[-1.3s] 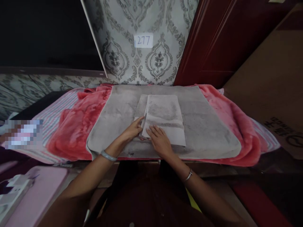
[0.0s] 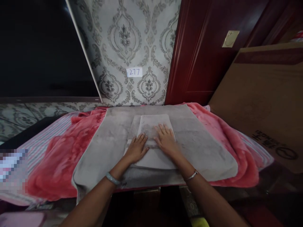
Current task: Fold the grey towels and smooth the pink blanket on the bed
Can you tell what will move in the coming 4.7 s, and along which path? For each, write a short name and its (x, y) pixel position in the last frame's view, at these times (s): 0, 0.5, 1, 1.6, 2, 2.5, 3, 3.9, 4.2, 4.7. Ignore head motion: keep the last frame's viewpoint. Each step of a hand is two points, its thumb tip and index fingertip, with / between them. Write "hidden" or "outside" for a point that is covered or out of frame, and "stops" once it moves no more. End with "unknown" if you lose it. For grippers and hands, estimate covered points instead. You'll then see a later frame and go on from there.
left hand: (148, 148)/(148, 137) (156, 137)/(155, 128) (156, 142)/(157, 138) (157, 142)/(156, 132) (158, 143)/(157, 132) (158, 144)/(157, 132) (157, 144)/(157, 132) (156, 142)/(157, 131) (156, 141)/(157, 131) (152, 141)/(155, 133)
right hand: (153, 140)/(153, 131) (155, 143)/(154, 134) (151, 129)/(146, 126) (145, 117)/(145, 117) (142, 116)/(144, 118) (141, 118)/(142, 119) (141, 118)/(141, 118) (162, 117)/(161, 115) (160, 119)/(160, 114) (161, 132)/(161, 126)

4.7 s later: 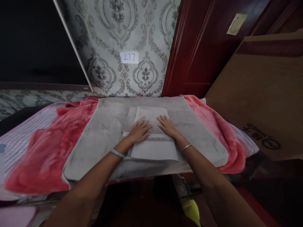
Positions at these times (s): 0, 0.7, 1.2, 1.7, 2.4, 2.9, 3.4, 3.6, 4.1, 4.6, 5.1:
folded grey towel with striped border: (150, 131) (150, 131) (150, 131) (148, 130) (139, 142) (119, 121) (147, 139) (147, 133) (145, 136) (146, 139) (145, 138)
left hand: (148, 134)/(151, 126) (157, 164)/(158, 146) (157, 159)/(157, 143) (150, 151)/(154, 146) (117, 147)/(116, 143) (73, 99)/(73, 80) (108, 123)/(107, 118) (117, 117)/(115, 117) (121, 133)/(118, 131) (118, 139)/(116, 134) (133, 125)/(133, 118)
right hand: (157, 125)/(157, 119) (172, 147)/(171, 137) (174, 145)/(169, 139) (177, 147)/(172, 138) unknown

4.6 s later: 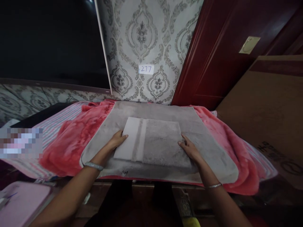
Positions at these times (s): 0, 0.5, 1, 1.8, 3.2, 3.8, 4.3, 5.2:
left hand: (128, 137)/(127, 133) (143, 127)/(143, 120) (142, 128)/(143, 122) (142, 128)/(142, 122) (143, 128)/(143, 122) (138, 140)/(138, 133) (138, 140)/(139, 133) (136, 141)/(136, 134)
right hand: (178, 143)/(179, 135) (152, 128)/(152, 121) (145, 125)/(144, 119) (170, 130)/(173, 124) (174, 150)/(178, 141) (141, 155)/(144, 142) (171, 163)/(175, 150) (143, 135)/(145, 127)

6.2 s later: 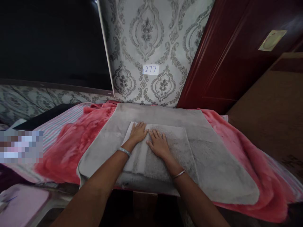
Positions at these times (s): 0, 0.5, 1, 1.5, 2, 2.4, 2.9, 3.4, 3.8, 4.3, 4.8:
left hand: (147, 129)/(146, 124) (147, 145)/(146, 135) (135, 164)/(137, 150) (143, 147)/(144, 138) (147, 130)/(148, 125) (143, 129)/(144, 123) (142, 129)/(144, 125) (142, 129)/(145, 125) (143, 129)/(145, 124) (143, 138)/(143, 129) (140, 143)/(141, 135)
right hand: (147, 141)/(148, 131) (151, 139)/(150, 131) (151, 140)/(150, 132) (151, 139)/(150, 131) (152, 138)/(151, 130) (149, 132)/(148, 125) (150, 130)/(152, 125) (177, 136)/(181, 130) (148, 146)/(149, 136) (145, 149)/(146, 139) (169, 154)/(172, 144)

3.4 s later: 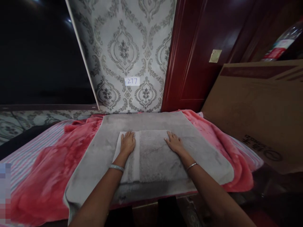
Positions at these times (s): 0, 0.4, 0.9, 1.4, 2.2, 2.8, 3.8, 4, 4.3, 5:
left hand: (133, 138)/(135, 133) (133, 138)/(134, 133) (134, 146)/(133, 138) (133, 153)/(132, 145) (132, 153)/(132, 145) (133, 153)/(132, 145) (132, 153)/(132, 145) (132, 154)/(132, 145) (133, 155)/(132, 145) (133, 184)/(134, 167)
right hand: (166, 138)/(168, 132) (140, 153)/(140, 143) (138, 157)/(138, 147) (161, 156)/(162, 146) (133, 183)/(134, 164) (182, 171)/(180, 159) (141, 150)/(138, 143) (136, 144)/(133, 137) (131, 139)/(132, 133) (131, 139)/(132, 133)

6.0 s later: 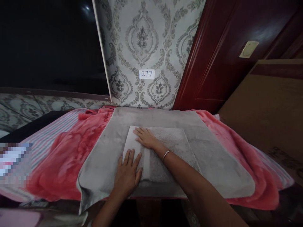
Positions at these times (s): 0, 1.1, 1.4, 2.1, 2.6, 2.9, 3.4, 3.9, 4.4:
left hand: (139, 167)/(141, 154) (138, 168)/(141, 155) (138, 167)/(138, 155) (140, 143)/(140, 134) (144, 135)/(142, 128) (144, 131)/(143, 127) (144, 131)/(143, 126) (143, 152)/(142, 142) (142, 161)/(143, 148)
right hand: (136, 139)/(133, 132) (132, 143)/(130, 135) (136, 152)/(131, 145) (145, 145)/(141, 145) (147, 144)/(143, 136) (147, 144)/(143, 136) (148, 142)/(144, 136) stops

